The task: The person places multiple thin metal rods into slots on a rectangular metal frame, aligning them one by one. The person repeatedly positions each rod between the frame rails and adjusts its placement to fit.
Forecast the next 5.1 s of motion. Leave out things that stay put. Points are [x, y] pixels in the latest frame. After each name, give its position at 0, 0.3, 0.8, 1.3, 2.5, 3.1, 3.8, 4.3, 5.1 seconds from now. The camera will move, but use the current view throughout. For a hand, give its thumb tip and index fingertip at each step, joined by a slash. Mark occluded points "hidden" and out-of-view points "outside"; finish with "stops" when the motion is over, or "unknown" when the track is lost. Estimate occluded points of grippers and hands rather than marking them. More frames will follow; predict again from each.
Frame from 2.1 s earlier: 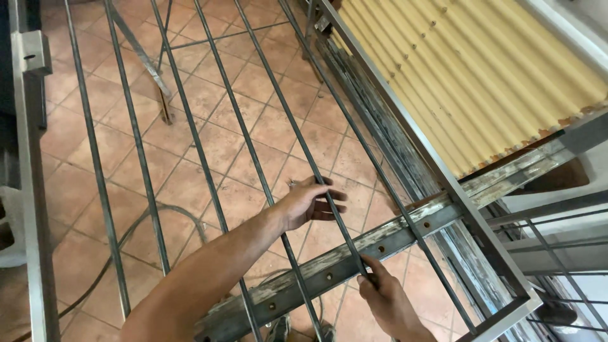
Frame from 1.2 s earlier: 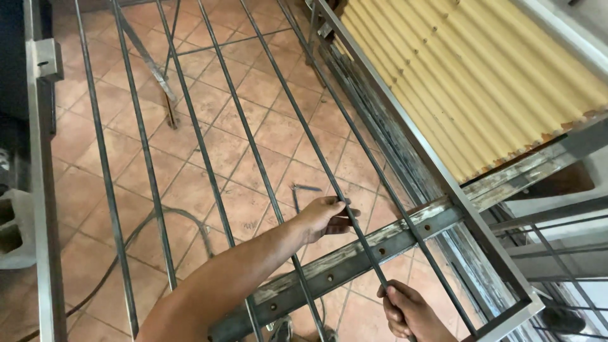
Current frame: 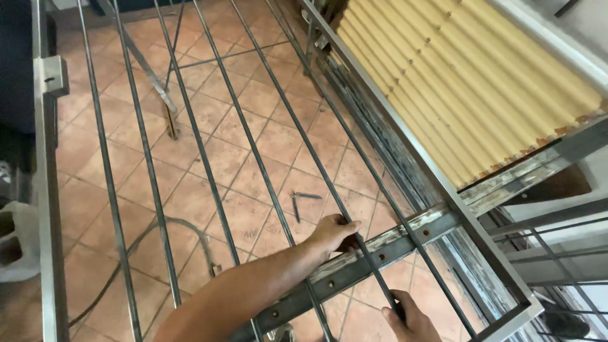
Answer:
thin dark metal rod: [304, 136] [302, 142] [307, 142] [310, 146] [307, 145] [310, 140] [311, 145] [284, 37] [284, 37]
left hand: [360, 222]/[354, 229] [360, 229]/[362, 233] [361, 225]/[360, 233] [358, 223]/[356, 227] [359, 220]/[356, 224] [357, 228]/[364, 230] [351, 220]/[356, 224] [345, 217]/[334, 206] outside
right hand: [384, 303]/[386, 297] [391, 288]/[374, 296] [389, 278]/[375, 287] [384, 292]/[367, 294] [391, 306]/[389, 306] [385, 268]/[375, 277] [392, 305]/[386, 300] outside outside

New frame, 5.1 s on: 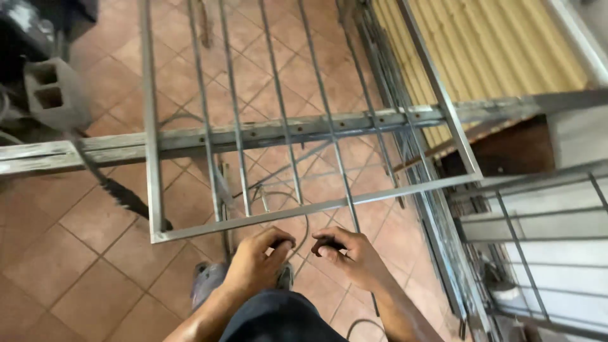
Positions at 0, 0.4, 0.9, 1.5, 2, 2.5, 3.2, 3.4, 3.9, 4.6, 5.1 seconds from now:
thin dark metal rod: [321, 85] [321, 85] [321, 85] [321, 85] [321, 85] [321, 85] [321, 85] [321, 85] [321, 85] [321, 85] outside
left hand: [288, 243]/[294, 243] [81, 268]/[89, 270] outside outside outside outside outside outside outside outside outside
right hand: [320, 248]/[313, 237] [92, 262]/[101, 246] outside outside outside outside outside outside outside outside outside

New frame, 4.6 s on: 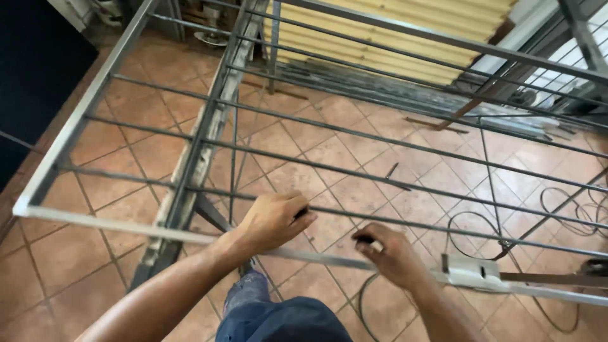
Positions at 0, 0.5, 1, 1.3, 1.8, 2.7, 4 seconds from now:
thin dark metal rod: [427, 112] [414, 121] [369, 128] [364, 125] [367, 126] [368, 130] [374, 132]
left hand: [313, 215]/[298, 215] [329, 99]/[321, 85] [334, 100]/[320, 101] [332, 98]/[320, 96] [335, 94]/[318, 99] [331, 103]/[318, 98] [341, 107]/[327, 109]
right hand: [356, 244]/[352, 239] [368, 108]/[376, 101] [366, 110]/[379, 119] [366, 109]/[380, 113] [369, 109]/[381, 117] [365, 113]/[381, 122] [382, 121]/[398, 121]

